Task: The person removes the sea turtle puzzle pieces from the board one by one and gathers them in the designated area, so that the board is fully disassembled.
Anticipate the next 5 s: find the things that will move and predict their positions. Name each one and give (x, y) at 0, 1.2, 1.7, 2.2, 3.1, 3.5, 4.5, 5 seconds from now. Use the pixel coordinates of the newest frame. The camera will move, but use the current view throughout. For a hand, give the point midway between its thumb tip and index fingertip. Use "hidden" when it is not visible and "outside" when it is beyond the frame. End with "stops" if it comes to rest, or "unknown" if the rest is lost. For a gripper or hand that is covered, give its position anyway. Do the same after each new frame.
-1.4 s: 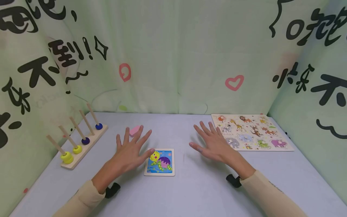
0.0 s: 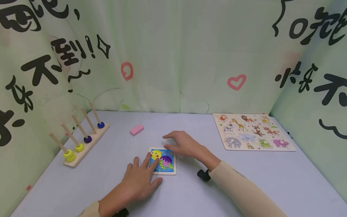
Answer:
right hand: (169, 142) (158, 150) (158, 151) (158, 151) (157, 149) (157, 149) (160, 148) (161, 147)

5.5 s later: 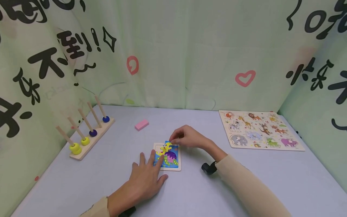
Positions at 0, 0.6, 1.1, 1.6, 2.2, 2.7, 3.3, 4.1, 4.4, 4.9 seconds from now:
puzzle piece with yellow turtle face: (168, 146) (187, 149) (194, 153) stops
right hand: (176, 142) (193, 145) (201, 148) (201, 149) (202, 149) (199, 147) (180, 145) (173, 146) stops

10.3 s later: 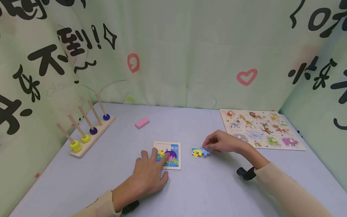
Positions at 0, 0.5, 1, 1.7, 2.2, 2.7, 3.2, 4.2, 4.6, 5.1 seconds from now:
right hand: (209, 148) (214, 149) (213, 150) (213, 150) (212, 150) (210, 147) (194, 145) (180, 145) stops

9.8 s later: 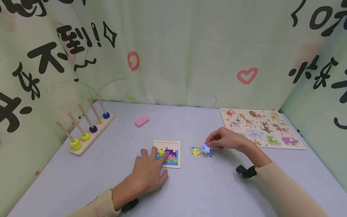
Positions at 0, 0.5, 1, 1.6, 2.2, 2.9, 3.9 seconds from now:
blue corner puzzle piece with pink mark: (205, 149) (218, 153) stops
right hand: (211, 145) (222, 148) (224, 150) (224, 151) (225, 150) (206, 144) (170, 146)

